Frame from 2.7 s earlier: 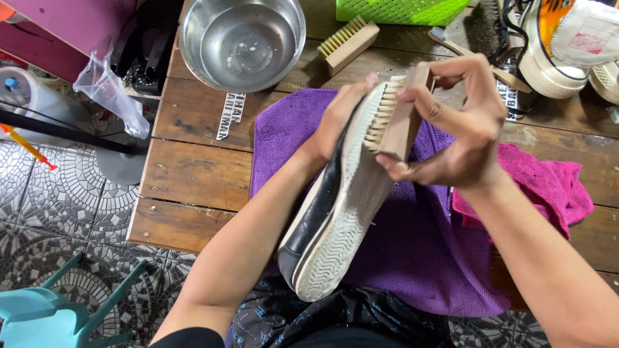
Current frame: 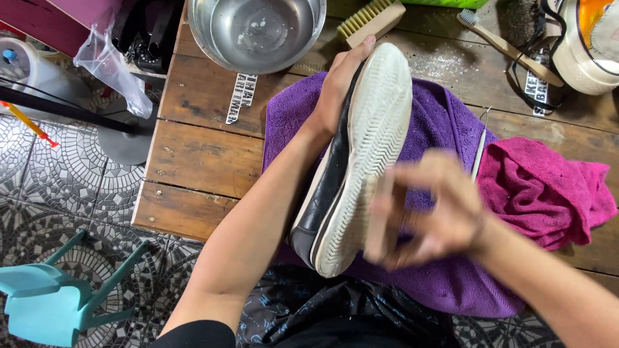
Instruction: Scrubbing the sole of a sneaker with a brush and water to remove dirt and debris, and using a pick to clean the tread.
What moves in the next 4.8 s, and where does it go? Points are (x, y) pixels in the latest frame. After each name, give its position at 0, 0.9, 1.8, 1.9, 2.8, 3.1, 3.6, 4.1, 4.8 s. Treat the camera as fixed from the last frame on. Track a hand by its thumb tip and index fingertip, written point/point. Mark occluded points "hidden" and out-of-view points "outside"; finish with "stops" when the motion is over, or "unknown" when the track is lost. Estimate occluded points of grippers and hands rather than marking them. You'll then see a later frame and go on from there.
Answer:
wooden scrub brush with pale bristles: (375, 217) (418, 123) (374, 241) (383, 209) (381, 217) (400, 168) (403, 163) (373, 229) (382, 214)
left hand: (374, 41)/(361, 79) (373, 41)/(384, 51) (373, 37)/(382, 72) (369, 36)/(395, 45) (366, 40)/(376, 49) (356, 42)/(370, 30) (367, 40)/(384, 48) (369, 38)/(379, 65) (376, 41)/(370, 77)
right hand: (396, 250)/(384, 194) (397, 163)/(430, 108) (400, 265)/(369, 231) (388, 255)/(383, 193) (376, 259)/(388, 198) (388, 223)/(402, 164) (389, 215)/(408, 153) (379, 268)/(381, 208) (380, 256)/(388, 191)

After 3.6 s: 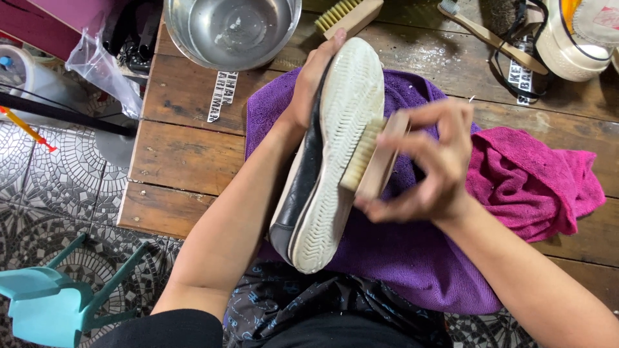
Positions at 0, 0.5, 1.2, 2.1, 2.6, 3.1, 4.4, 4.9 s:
black and white sneaker: (330, 158) (332, 160) (333, 162) (331, 160) (325, 171) (334, 176) (336, 172) (329, 159)
wooden scrub brush with pale bristles: (376, 157) (346, 225) (356, 209) (379, 146) (366, 136) (375, 162) (385, 147) (373, 158)
left hand: (340, 34)/(360, 42) (340, 32)/(353, 59) (345, 35)/(342, 72) (349, 34)/(364, 56) (355, 43)/(361, 82) (372, 51)/(368, 92) (370, 49)/(367, 98) (343, 32)/(346, 76)
right hand: (363, 210)/(381, 147) (353, 264)/(353, 202) (355, 252)/(360, 185) (361, 190)/(387, 133) (356, 196)/(373, 123) (366, 197)/(391, 133) (369, 181)/(396, 126) (363, 198)/(379, 144)

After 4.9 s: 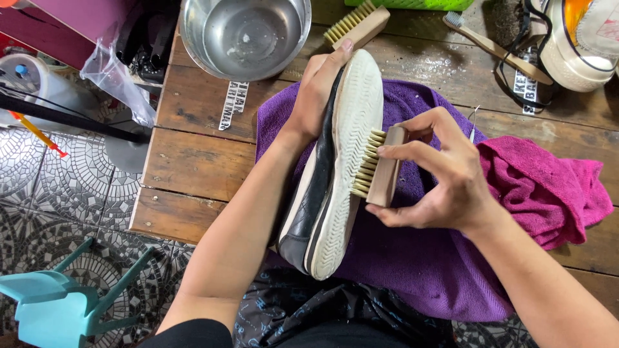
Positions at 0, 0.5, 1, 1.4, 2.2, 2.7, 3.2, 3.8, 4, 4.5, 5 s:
black and white sneaker: (338, 167) (333, 158) (338, 164) (346, 174) (348, 174) (347, 173) (348, 171) (350, 174) (351, 173) (343, 170) (346, 166)
wooden scrub brush with pale bristles: (380, 166) (404, 156) (496, 90) (337, 37) (260, 31) (261, 20) (277, 22) (270, 30) (269, 30) outside (422, 150)
left hand: (351, 46)/(353, 88) (334, 33)/(348, 48) (349, 41)/(374, 41) (359, 66)/(382, 59) (366, 66)/(387, 62) (367, 60)/(393, 54) (365, 53)/(389, 52) (364, 61)/(386, 57) (364, 59)/(387, 57) (363, 46)/(380, 54) (366, 42)/(364, 81)
right hand: (371, 205)/(387, 153) (402, 190)/(403, 143) (505, 118)/(505, 61) (346, 70)/(339, 1) (255, 59)/(256, 7) (254, 53)/outside (265, 55)/outside (265, 69)/(278, 6) (260, 65)/(281, 6) outside (408, 192)/(441, 133)

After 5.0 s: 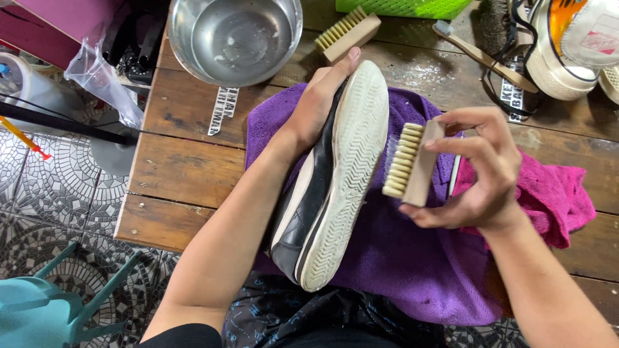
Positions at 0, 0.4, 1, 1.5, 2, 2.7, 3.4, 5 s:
black and white sneaker: (338, 177) (336, 181) (331, 173) (330, 167) (334, 171) (338, 170) (337, 172) (337, 175)
wooden scrub brush with pale bristles: (413, 162) (396, 145) (377, 161) (341, 225) (350, 212) (325, 286) (347, 213) (336, 258)
left hand: (359, 54)/(356, 93) (369, 62)/(354, 95) (347, 57)/(367, 70) (334, 54)/(370, 78) (341, 54)/(376, 77) (347, 55)/(357, 74) (353, 58)/(357, 84) (349, 59)/(347, 90)
right hand: (400, 204)/(433, 146) (379, 189)/(407, 135) (359, 205)/(386, 152) (346, 270)/(357, 208) (343, 253)/(359, 187) (340, 319)/(319, 266) (334, 285)/(342, 209) (344, 296)/(334, 238)

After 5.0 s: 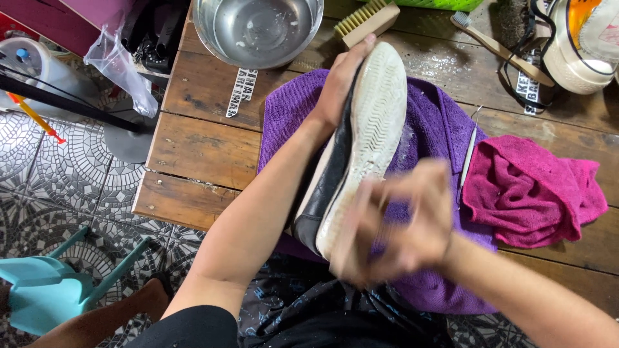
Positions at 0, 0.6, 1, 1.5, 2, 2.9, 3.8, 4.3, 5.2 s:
wooden scrub brush with pale bristles: (352, 229) (363, 204) (371, 181) (384, 167) (361, 224) (404, 142) (363, 205) (348, 229) (342, 245)
left hand: (373, 35)/(368, 67) (373, 33)/(368, 64) (368, 37)/(367, 62) (364, 39)/(386, 50) (366, 36)/(405, 68) (363, 33)/(378, 56) (376, 31)/(366, 65) (366, 33)/(368, 70) (372, 33)/(371, 73)
right hand: (359, 265)/(351, 209) (373, 224)/(373, 182) (387, 212)/(370, 173) (381, 215)/(399, 154) (366, 237)/(364, 213) (385, 200)/(409, 132) (419, 176)/(392, 169) (351, 263)/(348, 211) (387, 190)/(374, 227)

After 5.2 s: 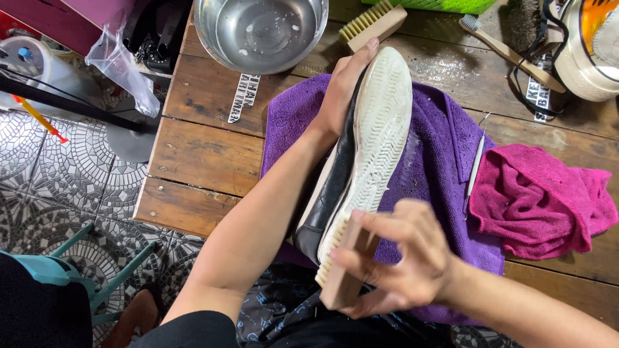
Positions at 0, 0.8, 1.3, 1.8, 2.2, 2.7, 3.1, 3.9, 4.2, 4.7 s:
black and white sneaker: (361, 159) (355, 169) (349, 168) (360, 178) (358, 179) (358, 183) (359, 178) (357, 179) (352, 181) (348, 194)
wooden scrub brush with pale bristles: (344, 259) (399, 160) (418, 117) (324, 2) (282, 11) (278, 12) outside (498, 35) (402, 160) (405, 128)
left hand: (376, 42)/(375, 82) (378, 87)/(380, 45) (381, 49)/(385, 92) (390, 58)/(385, 84) (391, 62)/(391, 82) (387, 63)/(389, 87) (396, 56)/(374, 93) (392, 56)/(384, 83) (390, 58)/(401, 81) (405, 68)/(403, 110)
right hand: (391, 203)/(377, 241) (387, 201)/(404, 147) (400, 160)/(421, 98) (320, 32)/outside (276, 45)/outside (265, 44)/outside outside (545, 46)/(504, 29) (394, 197)/(414, 137) (394, 172)/(424, 111)

